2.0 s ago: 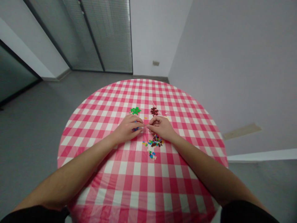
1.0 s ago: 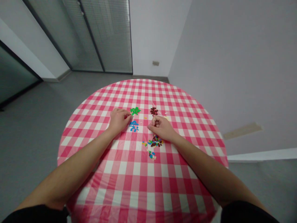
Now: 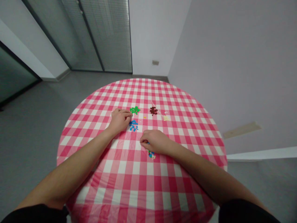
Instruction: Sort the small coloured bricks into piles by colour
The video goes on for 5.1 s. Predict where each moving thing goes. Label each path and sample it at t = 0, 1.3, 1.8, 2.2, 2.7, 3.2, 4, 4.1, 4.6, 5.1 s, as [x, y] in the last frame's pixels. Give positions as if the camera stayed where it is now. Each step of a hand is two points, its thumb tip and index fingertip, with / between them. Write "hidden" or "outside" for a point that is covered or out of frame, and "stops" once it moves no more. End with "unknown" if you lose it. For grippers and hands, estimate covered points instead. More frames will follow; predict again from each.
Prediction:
yellow brick: [142, 143] [146, 119] [145, 119] [145, 119] hidden hidden hidden hidden hidden hidden
orange brick: hidden [146, 143] [146, 143] [146, 143] [147, 142] [147, 140] [142, 125] [142, 125] [143, 126] [147, 123]
left hand: [129, 116]/[133, 118] [129, 116]/[132, 118] [129, 116]/[132, 118] [139, 133]/[142, 134] [146, 142]/[149, 142] [147, 140]/[147, 140] [140, 124]/[141, 125] [140, 124]/[141, 126] [140, 125]/[141, 127] [136, 122]/[137, 124]
right hand: [143, 143]/[142, 145] [150, 122]/[146, 120] [150, 123]/[145, 121] [149, 123]/[145, 120] [149, 123]/[145, 120] [149, 123]/[145, 119] [144, 127]/[142, 127] [143, 128]/[141, 128] [145, 125]/[145, 126] [148, 125]/[146, 126]

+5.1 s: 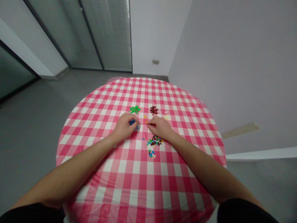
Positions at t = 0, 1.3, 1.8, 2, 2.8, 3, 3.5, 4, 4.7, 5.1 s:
left hand: [136, 122]/[138, 123] [145, 136]/[144, 138] [141, 134]/[140, 136] [140, 134]/[139, 135] [139, 134]/[139, 136] [137, 133]/[138, 135] [136, 132]/[136, 134] [134, 129]/[134, 131] [136, 126]/[136, 127] [143, 131]/[146, 131]
right hand: [148, 124]/[146, 126] [156, 130]/[153, 132] [155, 134]/[153, 136] [156, 133]/[154, 135] [155, 125]/[154, 128] [155, 122]/[154, 126] [156, 122]/[155, 124] [160, 124]/[158, 126] [149, 129]/[147, 130] [154, 132]/[150, 134]

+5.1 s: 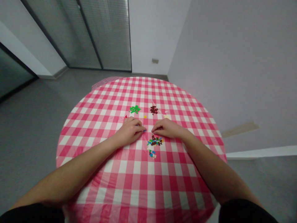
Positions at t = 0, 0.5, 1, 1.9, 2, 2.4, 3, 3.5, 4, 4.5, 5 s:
tiny teal brick: hidden hidden [151, 128] [149, 127] [149, 126] [145, 122] [141, 116] stops
dark brown brick: hidden hidden hidden hidden hidden [152, 136] [152, 136] [151, 136] [151, 136] [156, 118] [154, 114]
left hand: [144, 131]/[146, 131] [141, 132]/[145, 132] [137, 131]/[140, 132] [146, 133]/[149, 129] [146, 133]/[149, 128] [144, 128]/[145, 123] [142, 123]/[141, 118] [141, 121]/[140, 112] [140, 120]/[139, 115] [139, 122]/[140, 120] [147, 140]/[153, 140]
right hand: [154, 132]/[151, 134] [152, 130]/[149, 132] [154, 129]/[152, 128] [151, 125]/[149, 126] [151, 125]/[149, 126] [150, 125]/[149, 126] [150, 125]/[148, 127] [155, 136]/[150, 139] [152, 135]/[149, 137] [158, 120]/[156, 120] [155, 125]/[151, 121]

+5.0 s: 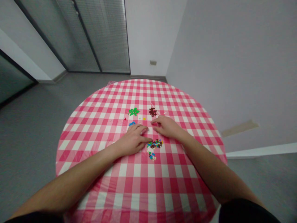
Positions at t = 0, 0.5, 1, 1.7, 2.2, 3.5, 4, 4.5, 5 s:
dark brown brick: hidden [152, 137] [153, 127] [153, 119] [152, 116] hidden hidden hidden hidden
dark brown brick: hidden hidden hidden hidden [156, 139] [155, 126] [157, 117] [155, 115] hidden
left hand: [146, 142]/[153, 142] [140, 131]/[146, 129] [140, 130]/[144, 130] [142, 136]/[147, 136] [141, 135]/[146, 136] [141, 136]/[146, 135] [141, 136]/[146, 136] [143, 138]/[148, 139] [147, 142]/[153, 143]
right hand: [154, 127]/[150, 123] [153, 136]/[150, 137] [155, 125]/[154, 127] [155, 120]/[153, 120] [159, 138]/[155, 140] [156, 127]/[155, 129] [154, 119]/[158, 120] [158, 121]/[153, 118] [162, 140]/[159, 142]

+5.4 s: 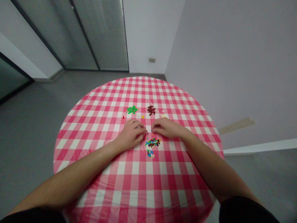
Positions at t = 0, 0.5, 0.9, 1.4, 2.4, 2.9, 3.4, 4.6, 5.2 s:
blue brick: [153, 131] [145, 130] [142, 130] [127, 127] hidden hidden [126, 127] stops
red brick: hidden hidden hidden [147, 137] [142, 129] [137, 123] [124, 114] [124, 115] hidden
left hand: [144, 133]/[147, 134] [144, 130]/[143, 130] [141, 129]/[142, 131] [127, 125]/[126, 127] [142, 130]/[142, 131] [136, 122]/[135, 124] [123, 112]/[123, 114] [122, 115]/[124, 114] [122, 115]/[126, 114]
right hand: [154, 130]/[152, 133] [146, 130]/[150, 127] [147, 132]/[148, 131] [149, 137]/[148, 140] [142, 129]/[142, 130] [143, 125]/[141, 126] [145, 128]/[141, 126] [146, 128]/[142, 127] [149, 132]/[146, 133]

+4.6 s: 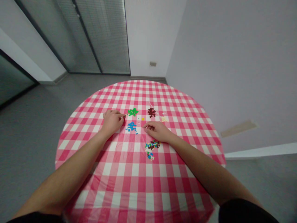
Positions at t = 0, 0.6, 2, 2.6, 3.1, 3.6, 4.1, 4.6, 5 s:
small pale brick: hidden hidden [151, 135] [143, 131] [126, 116] [127, 116] [127, 116] hidden hidden
red brick: hidden hidden hidden hidden [154, 138] [154, 137] [154, 137] [155, 133] [154, 125]
left hand: [123, 117]/[125, 117] [123, 117]/[126, 116] [125, 116]/[128, 117] [143, 132]/[144, 132] [126, 115]/[126, 116] [125, 115]/[126, 116] [121, 115]/[126, 117] [122, 115]/[127, 115] [121, 115]/[126, 119]
right hand: [146, 130]/[142, 129] [149, 134]/[146, 135] [154, 136]/[150, 137] [144, 135]/[146, 132] [148, 125]/[150, 124] [157, 139]/[155, 139] [158, 138]/[155, 139] [157, 134]/[155, 135] [154, 125]/[155, 125]

